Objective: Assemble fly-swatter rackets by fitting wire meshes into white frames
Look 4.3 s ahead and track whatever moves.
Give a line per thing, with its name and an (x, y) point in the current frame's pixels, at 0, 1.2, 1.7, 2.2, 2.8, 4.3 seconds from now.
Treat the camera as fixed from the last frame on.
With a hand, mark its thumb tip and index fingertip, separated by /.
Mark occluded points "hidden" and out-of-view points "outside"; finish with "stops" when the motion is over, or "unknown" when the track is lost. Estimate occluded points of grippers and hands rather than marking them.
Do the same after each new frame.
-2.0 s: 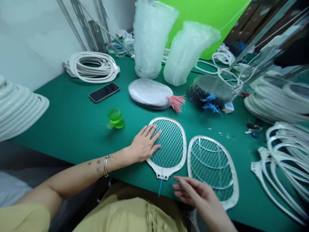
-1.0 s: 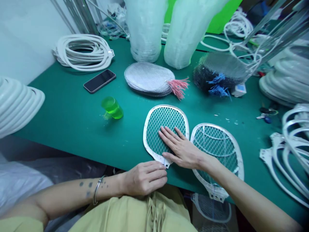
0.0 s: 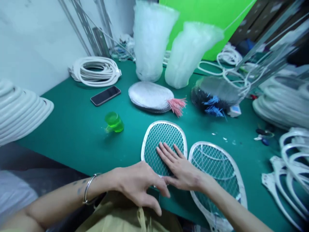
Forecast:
clear ribbed plastic spacer: hidden (150, 6) outside (167, 145) (165, 147) (165, 149)
right hand: (161, 179)/(157, 148) (153, 3)/(157, 0) (161, 22)/(160, 23) (170, 169)/(165, 165) (166, 161)/(161, 161) (170, 119)/(172, 119)

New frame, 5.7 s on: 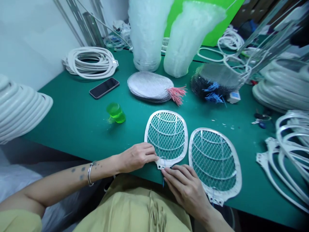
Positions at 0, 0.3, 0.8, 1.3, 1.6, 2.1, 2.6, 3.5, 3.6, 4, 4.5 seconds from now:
left hand: (154, 156)/(159, 160) (154, 156)/(158, 160) (156, 159)/(156, 159) (156, 160)/(157, 159) (152, 161)/(160, 160) (155, 130)/(158, 116) (158, 96)/(160, 96) (157, 84)/(153, 79) (157, 83)/(154, 79) (157, 84)/(154, 79) (163, 86)/(156, 73)
right hand: (168, 178)/(162, 171) (168, 178)/(161, 171) (167, 162)/(170, 165) (165, 160)/(171, 163) (167, 161)/(170, 162) (162, 161)/(178, 132) (177, 143)/(178, 132) (165, 88)/(169, 86) (166, 88)/(169, 84) (166, 88)/(169, 84) (166, 73)/(169, 74)

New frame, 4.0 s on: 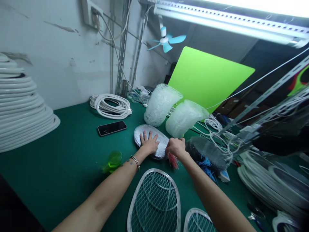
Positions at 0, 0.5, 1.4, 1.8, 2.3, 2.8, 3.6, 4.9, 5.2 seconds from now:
silver mesh with red wire: (152, 140) (153, 139) (158, 216) (157, 211) (157, 210) (158, 208) (157, 206) stops
left hand: (159, 141)/(157, 135) (164, 147)/(161, 134) (139, 212)/(161, 216) (130, 211)/(158, 206) (169, 207)/(171, 189) (169, 210)/(170, 190) (167, 215)/(171, 189) outside outside
right hand: (166, 148)/(169, 145) (169, 137)/(170, 137) outside outside outside outside outside/(170, 210) outside/(151, 202) outside/(151, 202)

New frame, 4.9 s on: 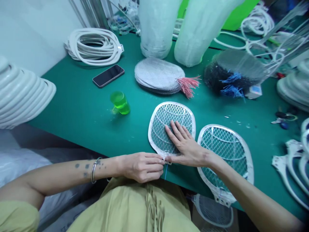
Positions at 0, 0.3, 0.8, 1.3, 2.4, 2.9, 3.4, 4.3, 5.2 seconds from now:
white racket frame with ribbed mesh: (225, 160) (225, 160) (225, 160) (225, 160) (225, 160) hidden hidden (172, 132) (173, 131)

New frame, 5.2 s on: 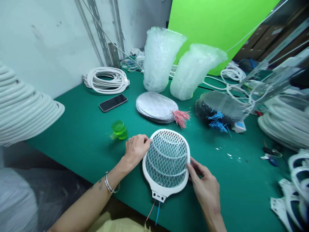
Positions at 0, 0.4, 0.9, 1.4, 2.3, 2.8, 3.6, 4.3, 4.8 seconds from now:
small green glue bottle: (119, 130) (119, 130) (119, 130) (119, 130) (119, 130) (119, 130) (121, 127) (150, 185) (139, 166)
left hand: (151, 140)/(148, 144) (150, 140)/(147, 144) (149, 141)/(146, 146) (150, 141)/(148, 137) (149, 171)/(158, 136) (148, 173)/(158, 144) (127, 134)/(128, 123) (162, 207)/(163, 178) (148, 180)/(148, 156)
right hand: (190, 162)/(190, 159) (190, 162)/(189, 160) (191, 163)/(190, 166) (189, 160)/(195, 154) (168, 187)/(182, 149) (162, 193)/(167, 163) (160, 195)/(164, 163) stops

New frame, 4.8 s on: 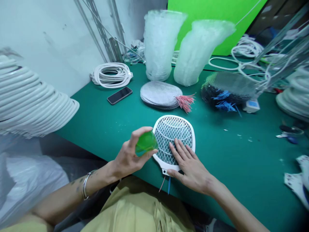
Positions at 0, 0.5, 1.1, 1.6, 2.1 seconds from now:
small green glue bottle: (146, 143) (148, 121) (167, 107) (197, 105) (204, 126)
left hand: (154, 153)/(152, 132) (157, 130)/(154, 112) (172, 113)/(170, 98) (200, 117)/(203, 99) (208, 138)/(216, 119)

